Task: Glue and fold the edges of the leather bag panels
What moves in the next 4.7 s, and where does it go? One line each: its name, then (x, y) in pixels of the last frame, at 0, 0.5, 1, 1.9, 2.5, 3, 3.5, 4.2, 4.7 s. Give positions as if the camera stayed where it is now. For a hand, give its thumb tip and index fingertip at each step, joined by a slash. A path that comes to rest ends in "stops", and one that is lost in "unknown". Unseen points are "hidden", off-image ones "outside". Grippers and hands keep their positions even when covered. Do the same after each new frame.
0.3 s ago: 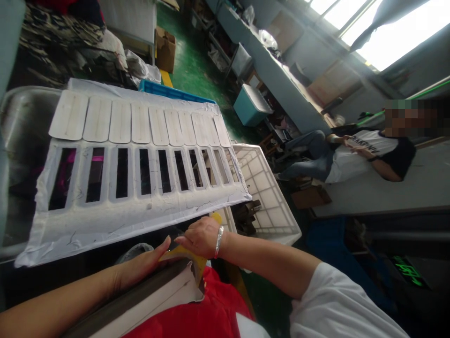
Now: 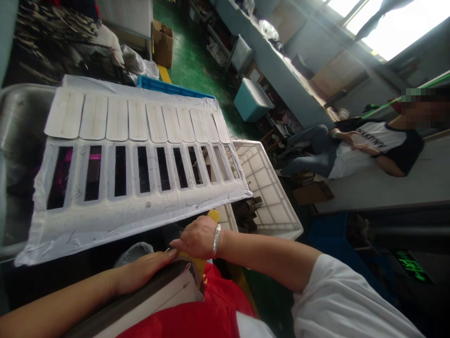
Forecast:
yellow plastic scraper: (195, 257) (197, 268) (198, 267) (198, 266) (206, 267) (204, 256) (214, 257) (228, 286) (227, 294)
olive leather bag panel with cream lining: (141, 305) (140, 317) (145, 309) (140, 315) (132, 329) (133, 333) (142, 329) outside outside
left hand: (177, 251)/(184, 266) (180, 260)/(187, 275) (180, 265)/(192, 269) (183, 262)/(194, 264) (193, 271)/(198, 267) (192, 266)/(192, 263) (196, 262)/(193, 261) (198, 289)/(189, 251) (200, 311)/(186, 255)
right hand: (170, 245)/(188, 244) (168, 254)/(188, 249) (174, 250)/(190, 251) (171, 254)/(187, 250) (171, 265)/(182, 256) (168, 265)/(179, 251) (176, 257)/(186, 250) (197, 267)/(209, 262) unknown

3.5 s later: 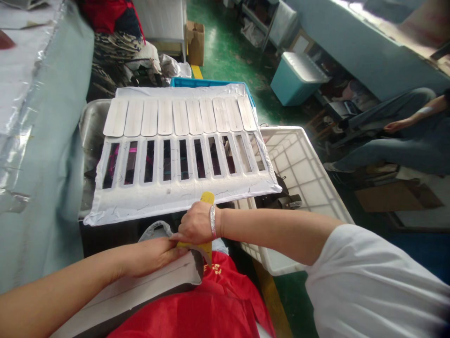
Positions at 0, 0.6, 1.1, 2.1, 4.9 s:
yellow plastic scraper: (201, 246) (211, 270) (209, 275) (205, 286) (201, 253)
olive leather bag panel with cream lining: (130, 293) (118, 307) (110, 303) (108, 302) (100, 310)
left hand: (188, 248)/(192, 247) (184, 274)/(188, 236) (188, 297)/(183, 240) (175, 279)/(185, 239) (178, 289)/(179, 248)
right hand: (171, 239)/(186, 235) (188, 253)/(207, 252) unknown

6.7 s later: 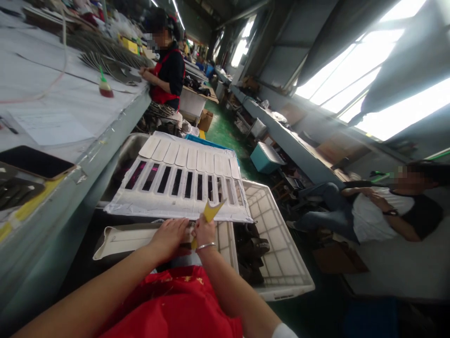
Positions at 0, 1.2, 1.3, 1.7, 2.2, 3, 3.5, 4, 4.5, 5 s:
yellow plastic scraper: hidden (117, 215) (117, 215) (114, 221) (116, 221) (122, 219) (127, 222) (143, 225) (177, 228) (136, 281)
olive leather bag panel with cream lining: (143, 240) (151, 230) (153, 232) (153, 233) (157, 237) (157, 234) (158, 234) (157, 234) (149, 238) (150, 243)
left hand: (186, 249)/(189, 222) (100, 227)/(118, 225) (90, 228)/(116, 228) (74, 238)/(121, 232) (84, 234)/(104, 237) (97, 233)/(110, 240) (101, 235)/(114, 232) (120, 221)/(123, 216) (109, 226)/(119, 226) (98, 221)/(123, 220)

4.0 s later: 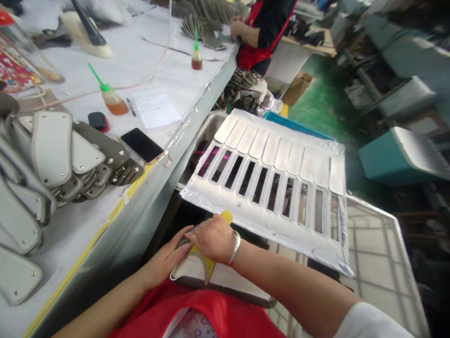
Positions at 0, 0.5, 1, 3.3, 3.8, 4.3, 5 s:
yellow plastic scraper: (208, 257) (256, 318) outside (188, 290) (177, 304) (269, 330) (285, 316)
olive leather bag panel with cream lining: (222, 278) (214, 299) (214, 304) (218, 268) (225, 273) (217, 294) (221, 287)
left hand: (187, 244)/(191, 228) (177, 257)/(186, 250) (167, 254)/(190, 247) (208, 250)/(210, 226) (209, 244)/(203, 221) (174, 255)/(186, 239) (181, 255)/(192, 241)
right hand: (187, 237)/(199, 239) (254, 297)/(255, 309) (194, 336)/(195, 337) (176, 313)/(172, 291) (179, 303)/(168, 302) outside/(266, 309) (286, 308)/(276, 297)

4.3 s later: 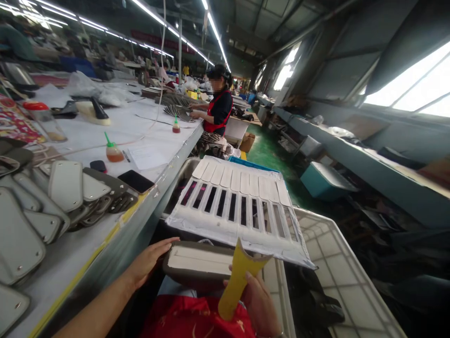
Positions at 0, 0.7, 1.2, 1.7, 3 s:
yellow plastic scraper: (240, 273) (249, 264) (257, 252) (268, 257) (249, 258)
olive leather bag panel with cream lining: (205, 265) (208, 261) (212, 259) (209, 257) (193, 261)
left hand: (172, 245)/(179, 238) (176, 245)/(183, 240) (172, 245)/(179, 237) (214, 266)/(221, 244) (240, 279)/(243, 255)
right hand: (247, 269)/(239, 267) (247, 255)/(244, 259) (248, 249)/(246, 255) (270, 262)/(273, 273) (257, 259)/(260, 261)

